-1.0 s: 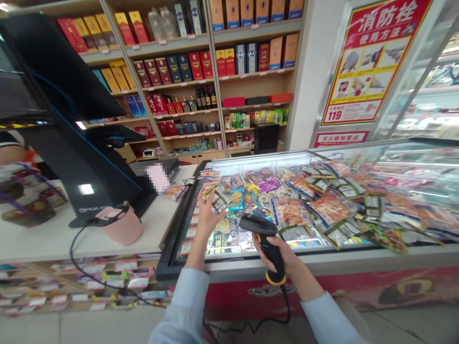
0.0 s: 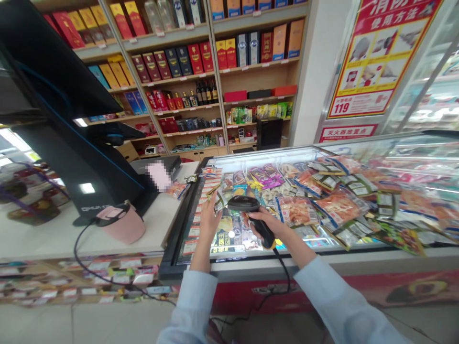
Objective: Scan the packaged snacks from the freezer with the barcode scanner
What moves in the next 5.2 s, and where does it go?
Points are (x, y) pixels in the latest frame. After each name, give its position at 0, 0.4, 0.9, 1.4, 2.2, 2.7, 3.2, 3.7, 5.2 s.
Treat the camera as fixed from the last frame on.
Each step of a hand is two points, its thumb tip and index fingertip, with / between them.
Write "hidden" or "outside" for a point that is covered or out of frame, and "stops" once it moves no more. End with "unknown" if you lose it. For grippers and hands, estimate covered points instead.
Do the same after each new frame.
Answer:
black and yellow barcode scanner: (254, 217) (253, 219) (254, 220) (255, 220) (255, 223) (261, 213) (350, 209) (376, 219) (248, 199)
small green-edged snack packet: (217, 199) (215, 199) (213, 202) (210, 203) (208, 200) (210, 199) (266, 187) (295, 196) (291, 201)
left hand: (219, 210)/(217, 191) (218, 210)/(214, 191) (214, 203)/(212, 194) (206, 200)/(204, 194) (206, 200)/(203, 193) (209, 200)/(205, 193) (270, 189)/(260, 174) (301, 198)/(293, 188) (189, 187)/(187, 184)
right hand: (250, 215)/(247, 218) (250, 217)/(247, 221) (250, 219)/(249, 225) (253, 220)/(247, 224) (253, 222)/(247, 226) (261, 209)/(252, 214) (356, 205)/(337, 202) (383, 213)/(369, 214) (249, 193)/(240, 194)

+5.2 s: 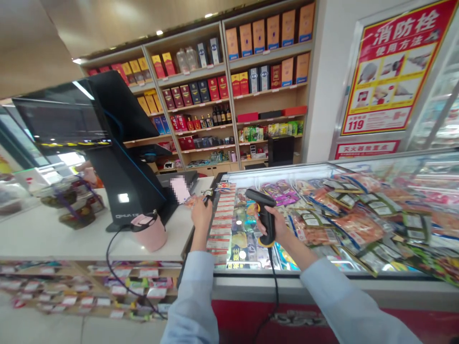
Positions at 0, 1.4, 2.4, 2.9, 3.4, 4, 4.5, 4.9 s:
black and yellow barcode scanner: (265, 213) (252, 224) (251, 224) (251, 223) (251, 224) (250, 224) (251, 225) (259, 218)
orange snack packet with blue trim: (192, 202) (198, 206) (202, 198) (212, 194) stops
left hand: (208, 200)/(206, 197) (196, 208)/(191, 211) (198, 202)/(197, 202) (212, 203)/(207, 194) (214, 203)/(207, 194) stops
right hand: (266, 207)/(257, 208) (251, 215)/(241, 217) (251, 215)/(241, 218) (251, 215)/(240, 217) (249, 217)/(239, 221) (247, 219)/(245, 225) (247, 218)/(240, 223) (257, 212)/(248, 214)

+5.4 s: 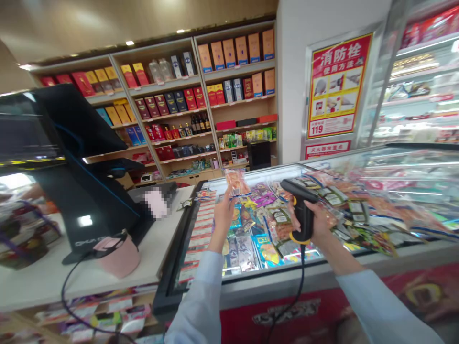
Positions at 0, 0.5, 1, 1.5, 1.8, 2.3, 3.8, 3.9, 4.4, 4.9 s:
black and yellow barcode scanner: (302, 205) (356, 215) (356, 216) (358, 217) (357, 219) (359, 217) (222, 220) stops
orange snack packet with blue trim: (237, 183) (278, 194) (272, 199) (268, 201) (266, 207) stops
small green-edged snack packet: (186, 203) (186, 203) (186, 203) (186, 203) (186, 203) (186, 203) (186, 203) (185, 203) (196, 223) (198, 222)
left hand: (235, 199)/(231, 185) (270, 204)/(267, 195) (267, 205)/(263, 199) (263, 205)/(260, 201) (262, 204)/(263, 201) (256, 201)/(257, 197) (180, 216)/(188, 208) (179, 214)/(186, 206) (191, 210)/(191, 210) (203, 214)/(197, 212)
right hand: (302, 202)/(292, 202) (362, 210)/(350, 209) (363, 213)/(353, 211) (363, 213)/(350, 209) (364, 213)/(353, 210) (365, 209)/(350, 208) (220, 212)/(214, 215) stops

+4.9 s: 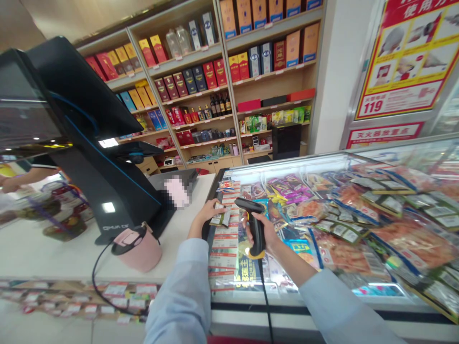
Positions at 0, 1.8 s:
small green-edged snack packet: (221, 218) (215, 190)
left hand: (226, 209)/(219, 206) (210, 176)/(205, 180)

